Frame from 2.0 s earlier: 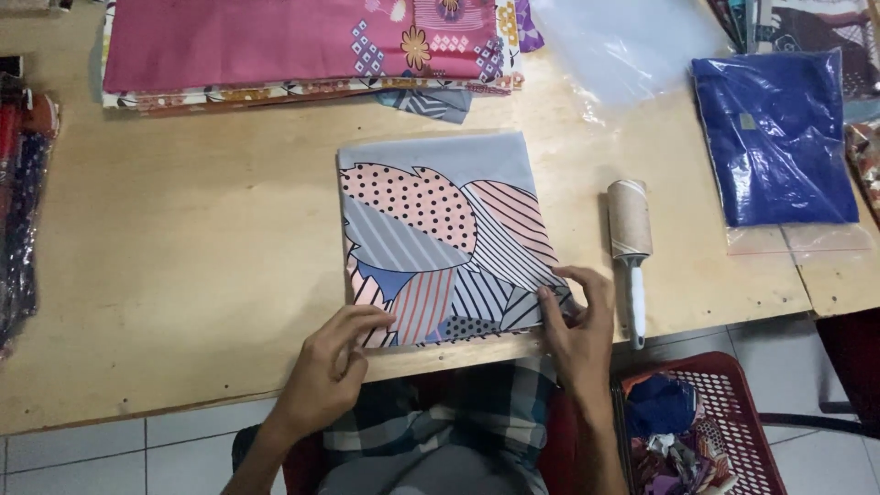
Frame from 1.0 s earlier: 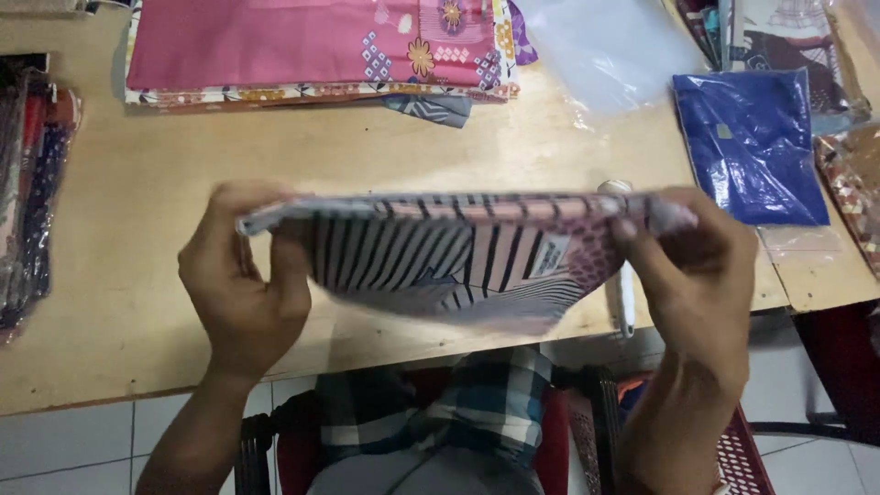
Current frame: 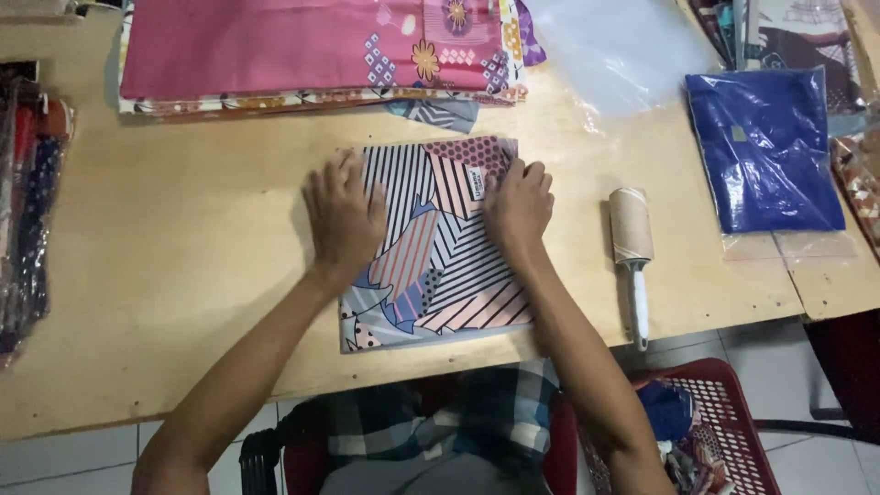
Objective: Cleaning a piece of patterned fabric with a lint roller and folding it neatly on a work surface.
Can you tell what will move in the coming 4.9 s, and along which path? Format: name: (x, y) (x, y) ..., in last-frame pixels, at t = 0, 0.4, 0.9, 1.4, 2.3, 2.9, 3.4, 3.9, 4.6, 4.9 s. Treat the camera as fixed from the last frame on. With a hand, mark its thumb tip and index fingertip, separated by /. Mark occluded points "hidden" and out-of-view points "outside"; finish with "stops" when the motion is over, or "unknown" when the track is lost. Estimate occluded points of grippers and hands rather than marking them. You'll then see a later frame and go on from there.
left hand: (380, 187)/(365, 162) (442, 248)/(423, 197) (469, 324)/(487, 268) (464, 330)/(492, 289) (496, 157)/(501, 153) (499, 157)/(508, 153) (495, 208)/(498, 179) (501, 227)/(499, 189) (492, 173)/(489, 178) (489, 182)/(484, 178)
right hand: (493, 180)/(512, 171) (496, 176)/(516, 177) (488, 159)/(505, 161) (499, 172)/(515, 170) (536, 301)/(548, 289) (542, 308)/(547, 312) (477, 303)/(491, 263) (507, 232)/(513, 220) (521, 195)/(522, 187) (519, 189)/(520, 182)

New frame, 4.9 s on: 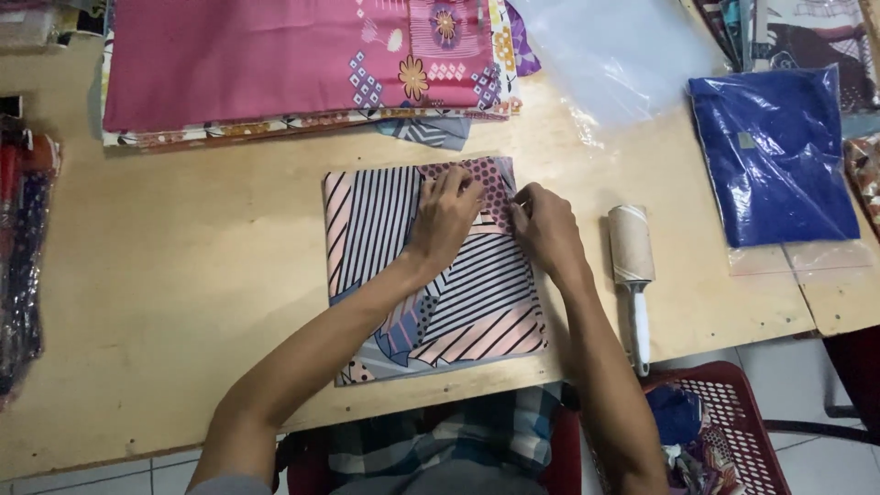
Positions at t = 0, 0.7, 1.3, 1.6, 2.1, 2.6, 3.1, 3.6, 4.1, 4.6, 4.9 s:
left hand: (484, 199)/(478, 197) (486, 191)/(494, 185) (474, 207)/(472, 197) (473, 209)/(469, 193) (476, 198)/(475, 189) (485, 193)/(497, 170) (481, 191)/(503, 176) (494, 217)/(503, 183) (461, 258)/(468, 220) (442, 324)/(437, 262) (437, 354)/(434, 291)
right hand: (516, 207)/(516, 199) (511, 206)/(514, 200) (501, 193)/(509, 194) (487, 192)/(498, 187) (503, 176)/(507, 174) (516, 172)/(524, 170) (475, 253)/(485, 216) (470, 278)/(493, 237) (461, 302)/(482, 258) (447, 322)/(475, 273) (445, 335)/(474, 282)

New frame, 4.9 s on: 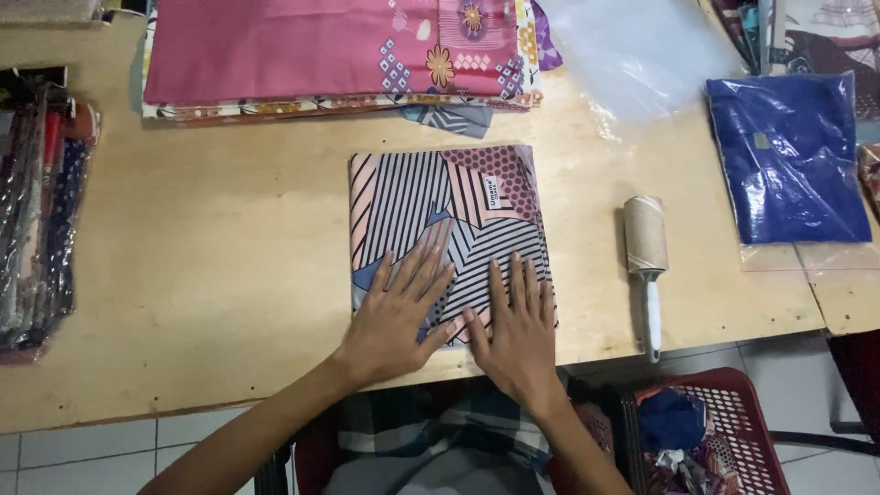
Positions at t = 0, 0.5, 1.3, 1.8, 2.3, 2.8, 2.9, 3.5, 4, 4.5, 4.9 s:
lint roller with white and gray handle: (648, 267) (645, 267) (467, 311) (432, 329) (539, 315) (470, 326) (433, 342) (537, 326) (470, 332) (526, 324) (556, 323)
left hand: (456, 327)/(455, 267) (424, 352)/(440, 301) (380, 308)/(379, 264) (402, 318)/(384, 258) (412, 321)/(384, 256) (402, 321)/(384, 259) (396, 318)/(385, 261) (403, 316)/(386, 257) (405, 322)/(386, 262) (407, 321)/(394, 262) (410, 325)/(399, 267)
right hand: (464, 310)/(493, 262) (595, 297)/(648, 276) (470, 344)/(475, 341) (433, 354)/(441, 360) (524, 328)/(540, 343) (465, 351)/(478, 361) (430, 361)/(442, 373) (518, 338)/(539, 357) (469, 355)/(481, 364) (514, 338)/(527, 357) (545, 338)/(556, 358)

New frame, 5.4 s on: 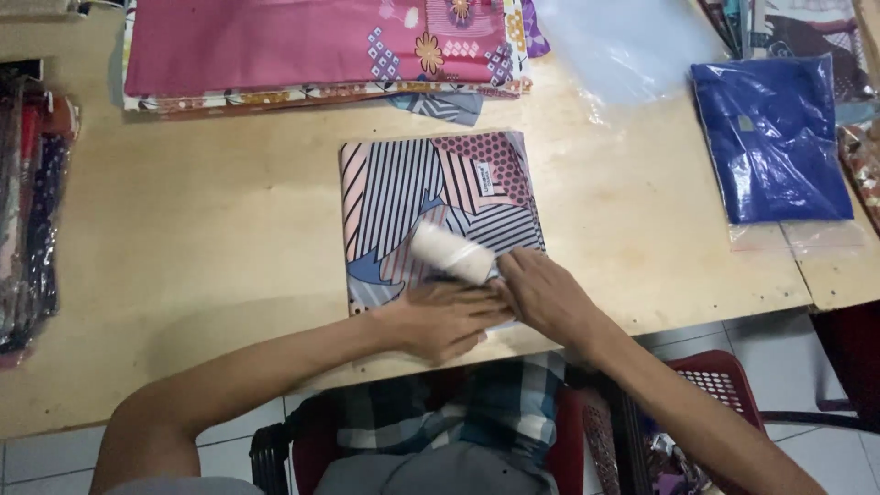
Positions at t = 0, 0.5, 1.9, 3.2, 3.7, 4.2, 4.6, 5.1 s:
lint roller with white and gray handle: (485, 268) (510, 200) (536, 158) (403, 158) (423, 190) (414, 216) (399, 156) (471, 206)
left hand: (488, 339)/(513, 323) (486, 334)/(518, 309) (514, 345)/(550, 307) (473, 338)/(511, 308) (472, 341)/(509, 317) (472, 338)/(501, 314) (474, 343)/(507, 314) (470, 346)/(509, 319)
right hand: (495, 280)/(504, 274) (516, 212)/(526, 205) (539, 170)/(551, 162) (407, 166)/(412, 151) (428, 206)/(435, 197) (426, 229)/(430, 214) (401, 167)/(414, 155) (471, 217)/(482, 209)

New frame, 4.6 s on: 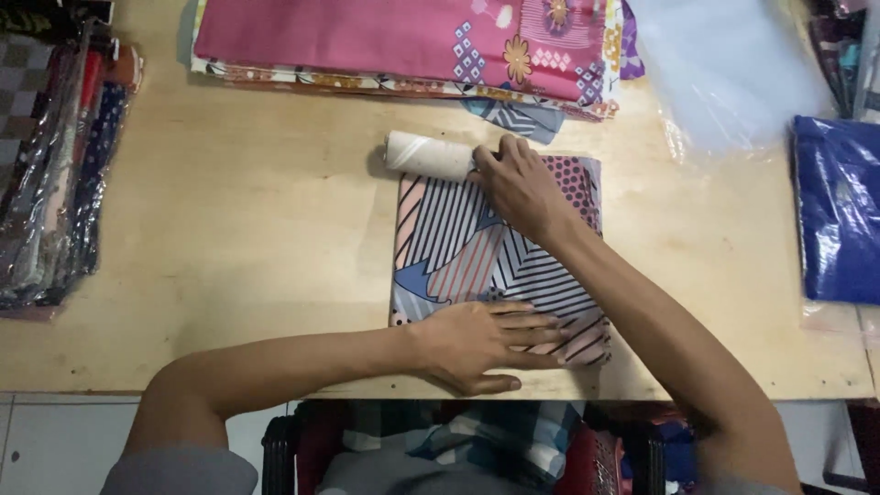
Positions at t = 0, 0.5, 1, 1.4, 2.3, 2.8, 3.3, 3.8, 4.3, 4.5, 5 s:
lint roller with white and gray handle: (467, 164) (538, 237) (534, 166) (546, 152) (601, 184) (614, 164) (475, 369) (517, 346) (611, 347) (610, 357) (517, 366)
left hand: (522, 386)/(563, 362) (518, 389)/(564, 367) (519, 384)/(562, 355) (516, 385)/(561, 358) (560, 382)/(607, 346) (557, 405)/(603, 366) (427, 312)/(436, 252) (445, 325)/(441, 261) (446, 326)/(438, 262) (443, 325)/(437, 262) (468, 323)/(467, 256)
right hand: (468, 177)/(483, 164) (535, 245)/(547, 237) (539, 187)/(544, 171) (540, 170)/(557, 156) (600, 209)/(606, 192) (600, 176)/(620, 172) (461, 356)/(475, 365) (493, 347)/(513, 368) (587, 348)/(601, 368) (584, 351)/(597, 373) (496, 359)/(512, 377)

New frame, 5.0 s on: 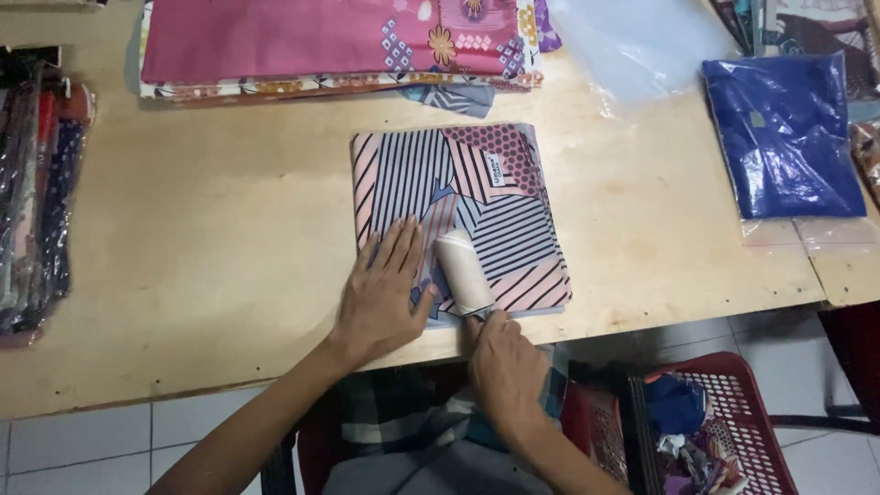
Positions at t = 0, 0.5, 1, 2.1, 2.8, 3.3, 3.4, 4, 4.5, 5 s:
folded pink and gray patterned fabric: (458, 221) (458, 221) (458, 221) (458, 221) (458, 221) (462, 220) (463, 220) (458, 218) (453, 240) (448, 236)
lint roller with white and gray handle: (476, 305) (565, 280) (540, 231) (551, 128) (623, 126) stops
left hand: (434, 287)/(422, 224) (445, 293)/(426, 230) (495, 303)/(516, 284) (513, 336)/(546, 311) (385, 281)/(344, 229) (389, 282)/(400, 241) (387, 288)/(415, 256) (382, 241)/(390, 237) (325, 111)/(332, 116) (360, 153)/(346, 136)
right hand: (469, 319)/(488, 335) (555, 293)/(574, 315) (533, 239)/(556, 261) (548, 146)/(569, 152) (479, 267)/(484, 225) (438, 311)/(456, 242) (433, 332)/(436, 259) (584, 284)/(564, 249) (572, 142)/(575, 158) (505, 152)/(523, 129)

